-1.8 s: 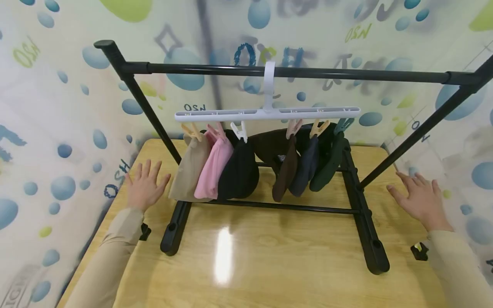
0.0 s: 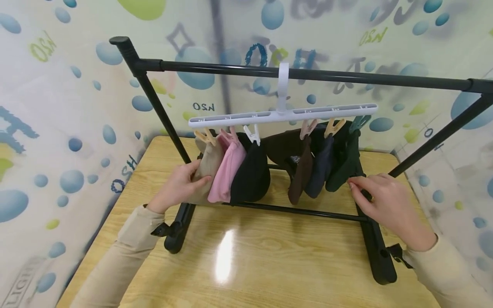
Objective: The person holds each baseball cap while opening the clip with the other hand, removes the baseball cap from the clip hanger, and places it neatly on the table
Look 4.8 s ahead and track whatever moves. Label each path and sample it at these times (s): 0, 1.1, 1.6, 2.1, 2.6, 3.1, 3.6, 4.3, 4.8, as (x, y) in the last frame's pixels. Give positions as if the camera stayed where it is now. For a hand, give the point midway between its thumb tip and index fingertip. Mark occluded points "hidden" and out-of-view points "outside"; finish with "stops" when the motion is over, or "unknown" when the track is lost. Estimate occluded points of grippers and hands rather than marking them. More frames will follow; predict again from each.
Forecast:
beige baseball cap: (206, 171) (220, 190) (224, 195) (223, 203) (224, 206) (225, 208) (221, 205) (217, 197) (215, 193)
white clip hanger: (282, 115) (282, 115) (288, 115) stops
left hand: (205, 176) (224, 193) (229, 191) (229, 195) (227, 199) (226, 202) (219, 204) (215, 203) (209, 205)
right hand: (345, 185) (254, 169) (221, 161) (215, 164) (211, 164) (213, 165) (212, 163) (214, 157) (215, 156)

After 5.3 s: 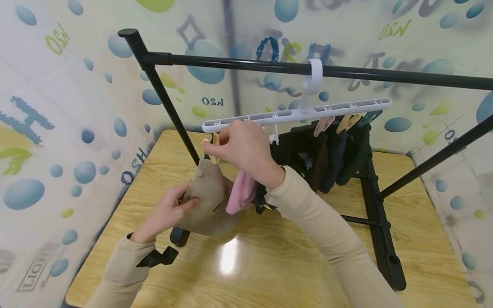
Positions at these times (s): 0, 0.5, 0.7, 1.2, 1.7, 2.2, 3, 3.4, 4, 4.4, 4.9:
beige baseball cap: (208, 200) (207, 193) (207, 187) (204, 189) (211, 195) (221, 210) stops
pink baseball cap: (241, 192) (241, 192) (241, 192) (241, 192) (241, 192) (241, 192) (236, 157) (241, 155) (235, 166) (233, 175) (233, 178)
left hand: (198, 197) (191, 188) (188, 184) (187, 180) (189, 184) (180, 181) (224, 159) (236, 153) (236, 157) (238, 159) (239, 162)
right hand: (212, 150) (216, 143) (222, 148) (233, 148) (244, 101) (246, 109) (243, 117) (245, 116) (246, 133) (233, 138) (231, 135)

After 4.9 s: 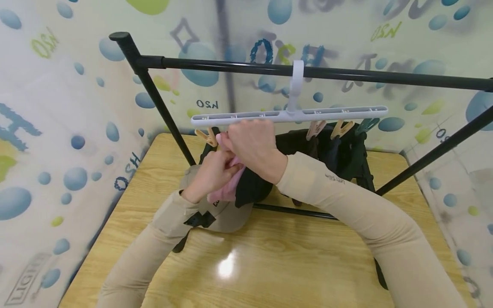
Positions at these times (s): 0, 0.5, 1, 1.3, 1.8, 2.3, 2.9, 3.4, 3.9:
pink baseball cap: (230, 181) (234, 180) (232, 176) (228, 181) (236, 187) (236, 201) (233, 202) (229, 203) (236, 210)
white clip hanger: (291, 115) (290, 114) (295, 114) (300, 115) (314, 115) (315, 115) (317, 118) (306, 109) (310, 112)
left hand: (236, 164) (233, 170) (224, 174) (219, 173) (227, 178) (215, 183) (201, 185) (198, 187) (191, 180)
right hand: (227, 138) (231, 135) (236, 125) (241, 122) (249, 117) (249, 118) (248, 122) (295, 126) (320, 124)

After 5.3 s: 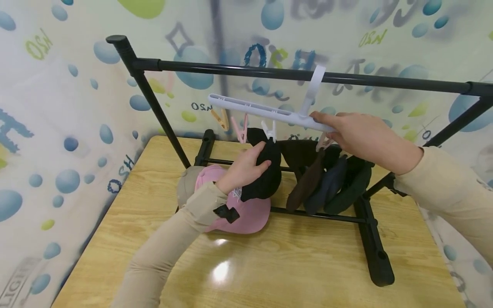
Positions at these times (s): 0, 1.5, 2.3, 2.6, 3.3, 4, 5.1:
black baseball cap: (264, 171) (267, 180) (269, 184) (269, 184) (273, 199) (258, 196) (245, 202)
left hand: (265, 151) (270, 161) (270, 173) (270, 173) (272, 188) (255, 180) (219, 182)
right hand: (316, 129) (280, 141) (268, 138) (268, 133) (273, 127) stops

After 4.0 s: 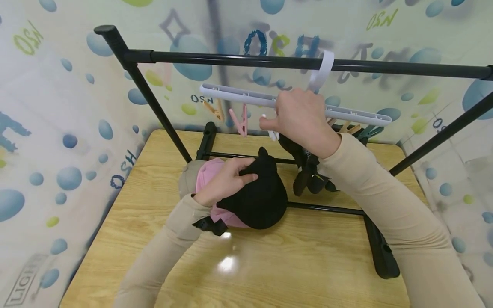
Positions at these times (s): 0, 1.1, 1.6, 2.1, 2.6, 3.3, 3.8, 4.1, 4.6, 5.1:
black baseball cap: (257, 194) (246, 199) (244, 199) (243, 197) (239, 197) (243, 205) stops
brown baseball cap: (303, 173) (303, 173) (303, 173) (303, 173) (303, 173) (303, 173) (303, 173) (289, 176) (291, 179) (290, 183)
white clip hanger: (306, 106) (310, 106) (309, 104) (306, 98) (306, 101) (297, 109) (292, 110) stops
left hand: (257, 175) (220, 177) (215, 181) (216, 180) (205, 180) (230, 168) (277, 165) (299, 163) (309, 158) (309, 156)
right hand: (272, 120) (276, 118) (277, 119) (322, 116) (350, 151) (365, 141) (367, 137) (364, 136) (362, 135) (355, 137)

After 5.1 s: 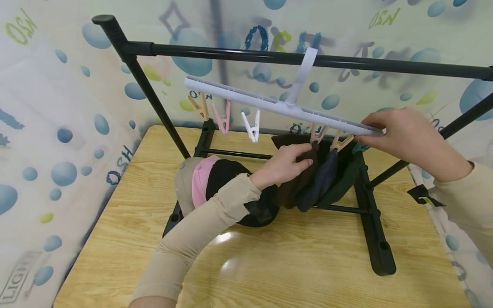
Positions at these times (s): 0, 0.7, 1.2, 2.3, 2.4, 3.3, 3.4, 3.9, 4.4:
brown baseball cap: (296, 181) (292, 183) (290, 183) (282, 190) (282, 192) (284, 186) (282, 186) (267, 187) (264, 195)
white clip hanger: (290, 109) (291, 107) (291, 109) (296, 116) (297, 117) (304, 104) (305, 103) (312, 108) (311, 112)
left hand: (309, 154) (308, 159) (304, 160) (306, 163) (307, 164) (288, 172) (287, 172) (261, 161) (242, 177)
right hand: (356, 136) (338, 144) (324, 143) (320, 133) (321, 133) (326, 124) (327, 124) (334, 126) (335, 132)

